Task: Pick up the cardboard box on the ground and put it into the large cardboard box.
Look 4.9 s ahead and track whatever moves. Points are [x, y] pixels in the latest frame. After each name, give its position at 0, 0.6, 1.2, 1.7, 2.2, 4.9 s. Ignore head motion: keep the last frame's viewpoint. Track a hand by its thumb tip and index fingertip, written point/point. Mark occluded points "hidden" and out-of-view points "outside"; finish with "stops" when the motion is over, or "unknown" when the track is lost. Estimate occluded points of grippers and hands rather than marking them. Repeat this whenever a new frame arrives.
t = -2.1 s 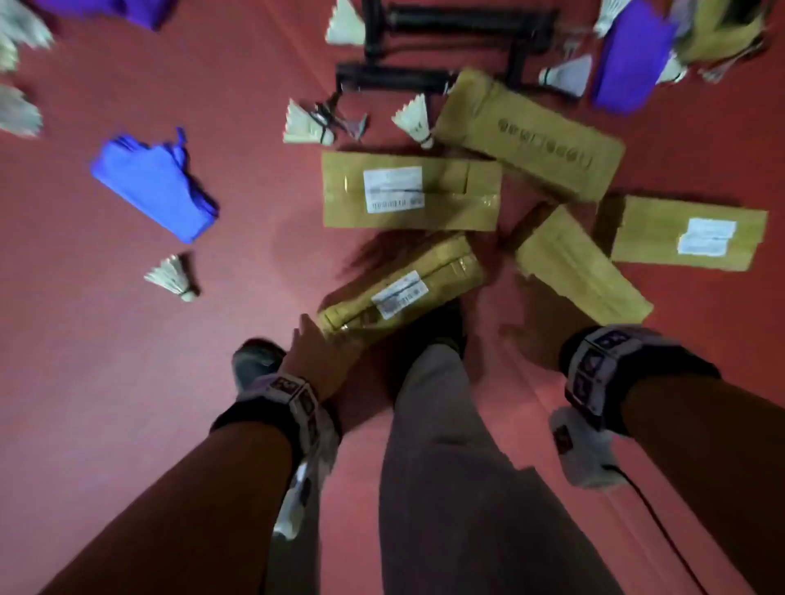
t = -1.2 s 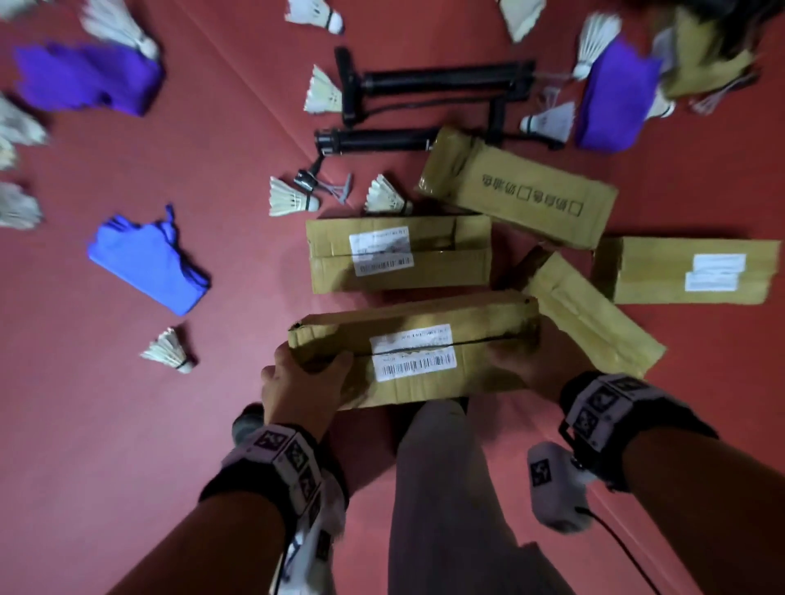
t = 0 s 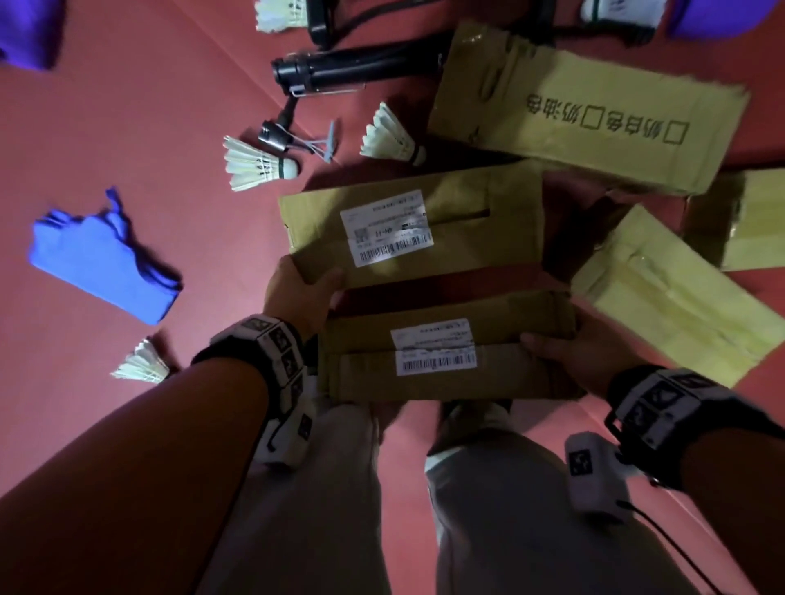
creased cardboard box with barcode label: [448, 348] hidden hidden hidden hidden outside
taped cardboard box with white label: [413, 226] hidden hidden hidden hidden outside

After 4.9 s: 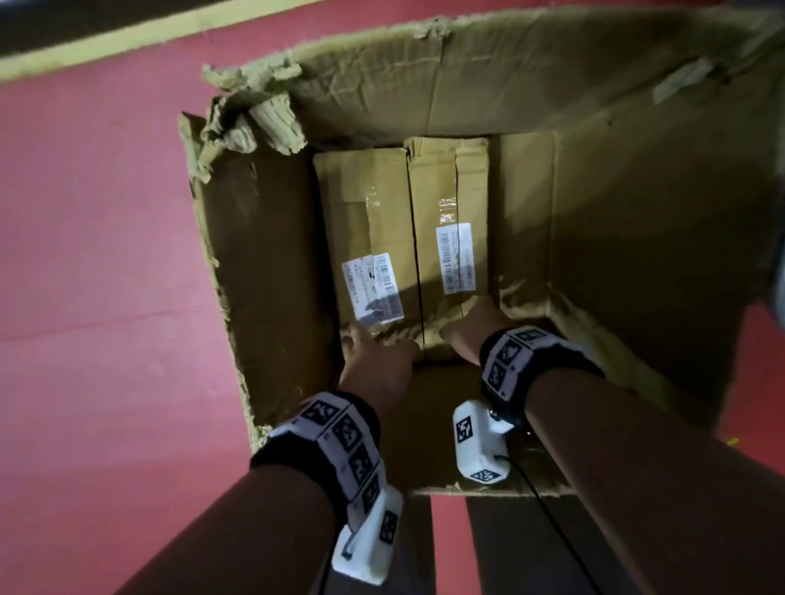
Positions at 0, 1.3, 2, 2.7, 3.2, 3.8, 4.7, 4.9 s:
creased cardboard box with barcode label: [451, 243] [484, 267] stops
taped cardboard box with white label: [370, 249] [416, 302] stops

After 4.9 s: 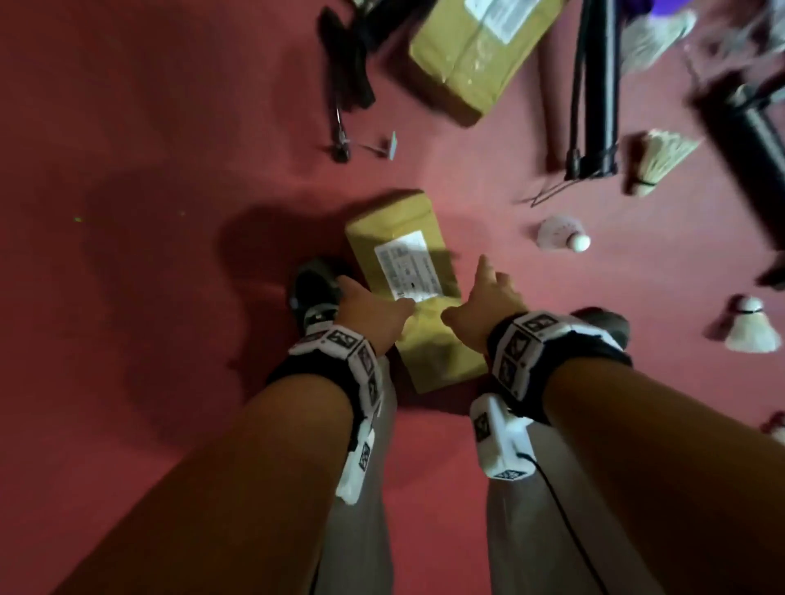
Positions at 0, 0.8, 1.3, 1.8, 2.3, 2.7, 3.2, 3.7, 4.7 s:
long cardboard box with shipping label: [415, 292] hidden hidden hidden hidden outside outside outside outside

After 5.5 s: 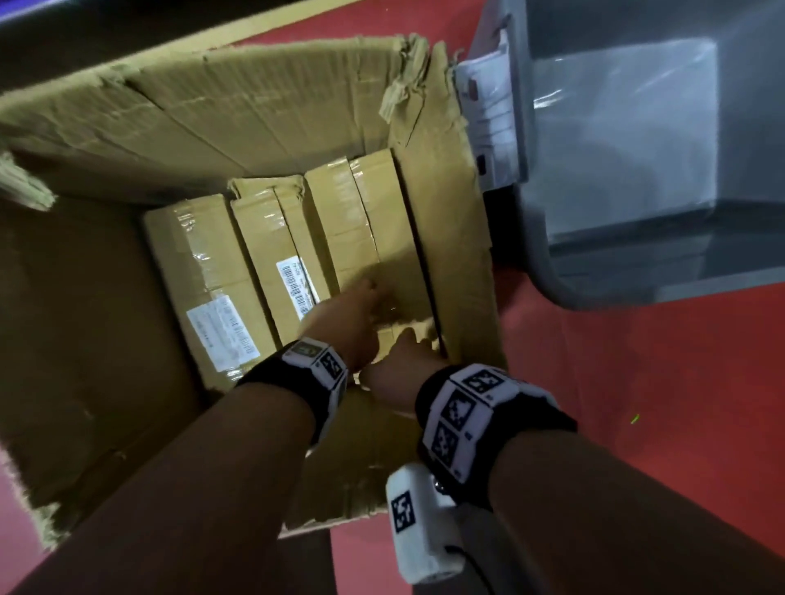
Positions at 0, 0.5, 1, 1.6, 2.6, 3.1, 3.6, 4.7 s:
long cardboard box with shipping label: [372, 252] [372, 255] [366, 257] [407, 366] stops
right hand: [367, 367]/[400, 333] [373, 371]/[376, 367] [359, 383]/[392, 325] unknown

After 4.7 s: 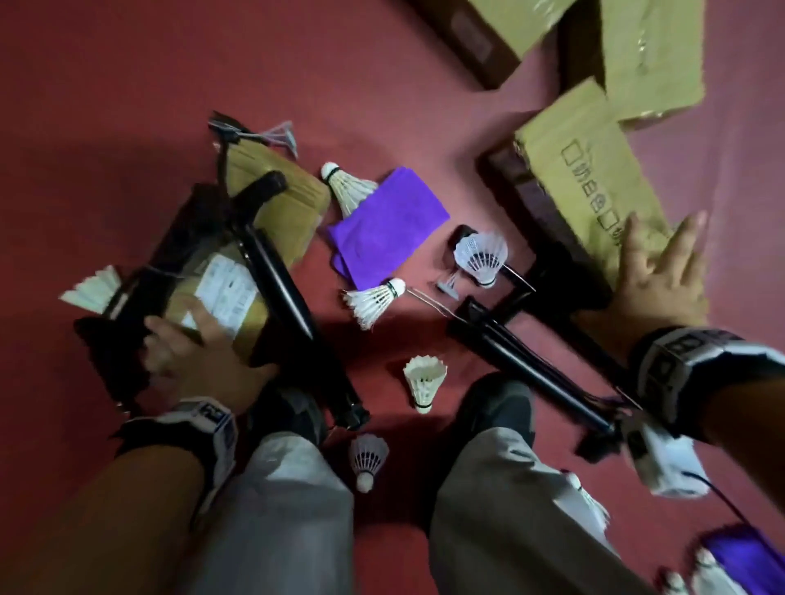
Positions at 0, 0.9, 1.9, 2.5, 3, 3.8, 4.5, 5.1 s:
worn cardboard box with two labels: [245, 258] hidden hidden hidden hidden outside outside outside
cardboard box with printed Chinese characters: [589, 196] hidden hidden hidden hidden outside outside outside

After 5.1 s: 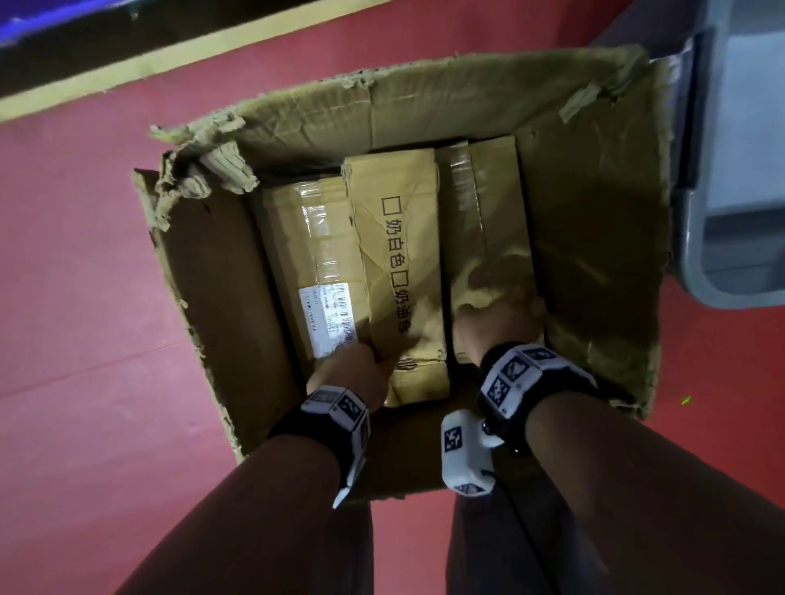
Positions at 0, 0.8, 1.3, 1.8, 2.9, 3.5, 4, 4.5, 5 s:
long cardboard box with shipping label: [488, 245] [491, 233] [540, 246] hidden hidden hidden hidden hidden hidden
worn cardboard box with two labels: [314, 276] [352, 271] [352, 271] hidden hidden hidden hidden hidden hidden
cardboard box with printed Chinese characters: [399, 276] [392, 267] [438, 274] hidden hidden hidden hidden hidden hidden
left hand: [394, 352]/[369, 369] [397, 353]/[378, 367] [458, 331]/[422, 315] unknown
right hand: [471, 311]/[516, 278] [467, 301]/[463, 307] [540, 340]/[541, 328] unknown

